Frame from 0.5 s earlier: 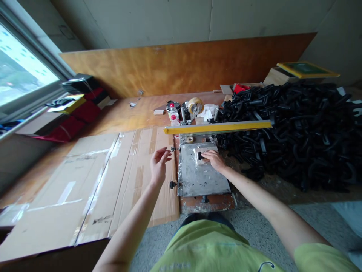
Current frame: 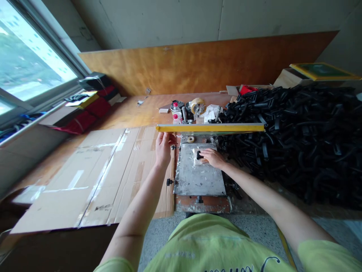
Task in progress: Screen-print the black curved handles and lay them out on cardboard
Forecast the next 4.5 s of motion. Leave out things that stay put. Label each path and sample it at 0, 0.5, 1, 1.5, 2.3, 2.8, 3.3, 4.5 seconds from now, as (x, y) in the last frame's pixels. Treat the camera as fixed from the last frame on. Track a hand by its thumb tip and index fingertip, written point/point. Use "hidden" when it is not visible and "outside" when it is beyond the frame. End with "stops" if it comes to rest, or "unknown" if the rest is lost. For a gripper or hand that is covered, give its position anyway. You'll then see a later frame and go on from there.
yellow-edged printing screen: (208, 130) (203, 160) (203, 169) (202, 169) (204, 144) (201, 134) (201, 134) (204, 159)
small wooden squeegee: hidden (201, 129) (200, 138) (199, 154) (201, 124) stops
black curved handle: (201, 155) hidden hidden hidden hidden (184, 169) (161, 183) hidden
left hand: (167, 131)/(171, 136) (171, 157)/(175, 157) (180, 172)/(178, 167) (180, 172)/(179, 168) (166, 140)/(174, 140) (184, 166)/(188, 172) (164, 167)/(161, 176) (169, 154)/(176, 154)
right hand: (202, 158)/(198, 154) (221, 154)/(218, 154) (201, 142)/(201, 140) (203, 157)/(203, 159) (225, 133)/(223, 135) (201, 171)/(199, 171) (229, 164)/(226, 159) unknown

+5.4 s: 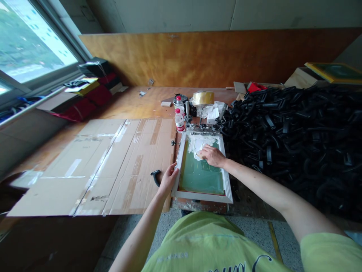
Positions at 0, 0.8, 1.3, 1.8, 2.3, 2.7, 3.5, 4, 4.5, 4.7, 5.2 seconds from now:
yellow-edged printing screen: (202, 168) (212, 131) (209, 129) (209, 129) (205, 159) (202, 168) (203, 167) (211, 129) stops
small wooden squeegee: (201, 154) (207, 120) (207, 120) (207, 120) (207, 120) (202, 140) (202, 130) (204, 118) stops
black curved handle: hidden (205, 154) (147, 182) (155, 180) stops
black curved handle: hidden hidden (234, 157) (208, 151) hidden hidden hidden (204, 153) (140, 188) (145, 185) (147, 184)
black curved handle: hidden hidden hidden hidden hidden hidden hidden hidden (233, 183) (233, 187) (202, 154)
left hand: (179, 168)/(177, 164) (170, 131)/(178, 133) (152, 177)/(155, 186) (162, 149)/(163, 153) (168, 150)/(176, 151) (180, 168)/(178, 164) (177, 164)/(176, 158) (174, 136)/(183, 138) (143, 186)/(150, 190) (146, 186)/(149, 196) (165, 123)/(172, 130)
right hand: (204, 153)/(201, 155) (211, 156)/(209, 151) (236, 161)/(235, 159) (212, 156)/(209, 153) (224, 145)/(219, 144) (200, 143)/(200, 142) (202, 134)/(199, 123) (209, 156)/(208, 152) (239, 185)/(236, 179) (235, 193)/(236, 187) (207, 155)/(201, 154)

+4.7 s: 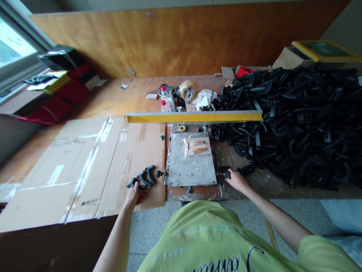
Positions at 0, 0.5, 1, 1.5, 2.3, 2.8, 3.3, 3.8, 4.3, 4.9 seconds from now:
yellow-edged printing screen: (193, 119) (196, 118) (192, 160) (193, 159) (191, 152) (192, 120) (192, 120) (192, 120) (192, 152) (193, 159)
small wooden squeegee: (191, 108) (191, 108) (191, 108) (190, 147) (188, 111) (188, 111) (188, 111) (188, 111) (188, 111) (183, 142)
black curved handle: (225, 175) (193, 146) hidden hidden hidden (191, 144) (132, 193) (125, 188) stops
left hand: (139, 184)/(143, 194) (144, 117)/(154, 124) (167, 164)/(166, 157) (170, 166)/(168, 160) (156, 150)/(163, 147) (173, 148)/(179, 148) (135, 191)/(141, 194) (141, 139)/(147, 140) (153, 147)/(163, 147) (170, 165)/(168, 160)
right hand: (228, 179)/(228, 174) (197, 147)/(192, 146) (210, 127)/(210, 119) (194, 146)/(194, 148) (204, 117)/(204, 113) (195, 151)/(195, 149) (234, 146)/(232, 147) (204, 145)/(200, 143) unknown

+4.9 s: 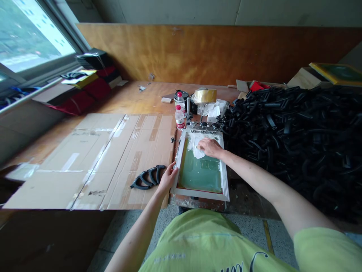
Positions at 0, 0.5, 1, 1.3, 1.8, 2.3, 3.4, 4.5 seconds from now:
yellow-edged printing screen: (201, 165) (202, 165) (208, 142) (216, 127) stops
small wooden squeegee: (200, 147) (202, 154) (204, 118) stops
black curved handle: (158, 172) (158, 172) (158, 172) (158, 172) (158, 172) (158, 172) (152, 174) (140, 116)
black curved handle: (152, 175) (152, 175) (152, 175) (152, 175) (152, 175) (152, 175) (146, 176) (135, 115)
black curved handle: (145, 179) (145, 179) (145, 179) (145, 179) (145, 179) (145, 179) (135, 181) (126, 113)
black curved handle: (139, 184) (139, 184) (139, 184) (139, 184) (139, 184) (139, 184) (128, 186) (121, 113)
black curved handle: hidden hidden hidden (204, 151) (132, 194) (134, 189) (126, 192) (120, 117)
black curved handle: hidden hidden hidden hidden hidden (214, 149) (205, 152) hidden
left hand: (178, 168)/(176, 163) (178, 168)/(177, 163) (167, 134)/(175, 135) (180, 141)/(185, 141) (139, 191)/(149, 192) (139, 188)/(137, 193) (155, 179)/(151, 179) (140, 120)/(140, 120)
right hand: (202, 147)/(200, 149) (204, 153)/(200, 153) (229, 123)/(227, 121) (210, 155)/(208, 151) (227, 158)/(226, 157) (218, 153)/(216, 149) (153, 179)/(159, 179) (141, 125)/(144, 121)

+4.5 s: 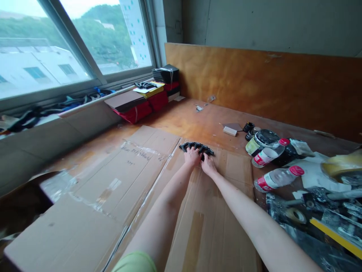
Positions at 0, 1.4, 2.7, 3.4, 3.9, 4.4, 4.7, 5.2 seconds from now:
yellow-edged printing screen: (339, 240) outside hidden hidden hidden hidden hidden hidden
black curved handle: (208, 151) (237, 171) stops
black curved handle: (203, 149) (229, 168) stops
black curved handle: (197, 147) (224, 169) stops
black curved handle: (191, 146) (215, 167) stops
black curved handle: (185, 147) (210, 168) stops
left hand: (202, 153)/(199, 152) outside outside outside unknown
right hand: (201, 160)/(203, 154) outside outside outside outside outside outside outside

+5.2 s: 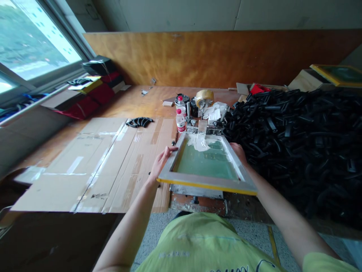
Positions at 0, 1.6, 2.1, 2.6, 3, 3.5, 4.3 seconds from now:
yellow-edged printing screen: (205, 160) (211, 138) (207, 132) (207, 132) (213, 132) (202, 170) (201, 168)
small wooden squeegee: (203, 126) (203, 126) (203, 126) (203, 126) (203, 126) (203, 126) (199, 145)
black curved handle: hidden (205, 156) (171, 173) (151, 182) (149, 181) stops
black curved handle: hidden hidden hidden (227, 155) (201, 155) hidden hidden
left hand: (169, 149)/(177, 150) (167, 130)/(176, 132) (172, 172)/(176, 178) (156, 173)/(151, 183) (167, 127)/(176, 129) (176, 166)/(178, 162) (178, 170)/(177, 164)
right hand: (225, 149)/(220, 149) (222, 145)/(222, 141) (214, 172)/(207, 170) (225, 160)/(226, 158) (205, 158)/(200, 156) (226, 134)/(221, 131) (206, 148)/(204, 148)

